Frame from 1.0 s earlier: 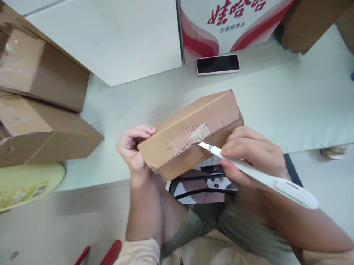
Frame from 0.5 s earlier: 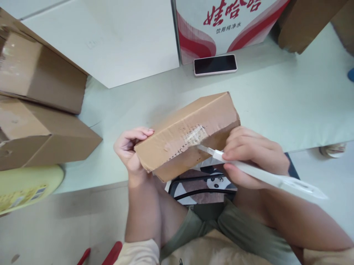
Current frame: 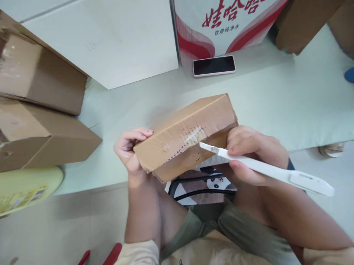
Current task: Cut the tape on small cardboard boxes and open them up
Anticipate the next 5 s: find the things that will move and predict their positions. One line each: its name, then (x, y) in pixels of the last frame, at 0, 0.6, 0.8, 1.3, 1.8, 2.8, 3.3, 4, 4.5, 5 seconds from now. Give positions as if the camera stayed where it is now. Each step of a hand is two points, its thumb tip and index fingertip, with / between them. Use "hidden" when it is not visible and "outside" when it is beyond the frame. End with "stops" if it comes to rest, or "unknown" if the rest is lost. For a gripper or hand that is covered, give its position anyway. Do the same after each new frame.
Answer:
small taped cardboard box: (186, 138) (186, 138) (186, 138) (187, 138) (184, 136) (174, 105) (173, 103) (173, 102) (169, 101) (183, 105)
white utility knife: (268, 170) (258, 169) (249, 168) (242, 165) (290, 154) (234, 179) (215, 180) (212, 176) (207, 179) (202, 182)
left hand: (146, 145)/(145, 140) (149, 143)/(145, 141) (151, 142)/(145, 140) (152, 142)/(147, 140) (142, 144)/(140, 140) (149, 130)/(132, 115) (155, 134)/(149, 108) (155, 134)/(150, 107) (151, 132)/(145, 107) (158, 136)/(157, 112)
right hand: (226, 162)/(230, 163) (212, 159)/(218, 158) (206, 157)/(211, 155) (211, 149)/(213, 151) (262, 144)/(256, 138) (208, 172)/(209, 164) (188, 181)/(188, 169) (189, 165)/(190, 162) (190, 167)/(185, 168) (183, 167)/(180, 171)

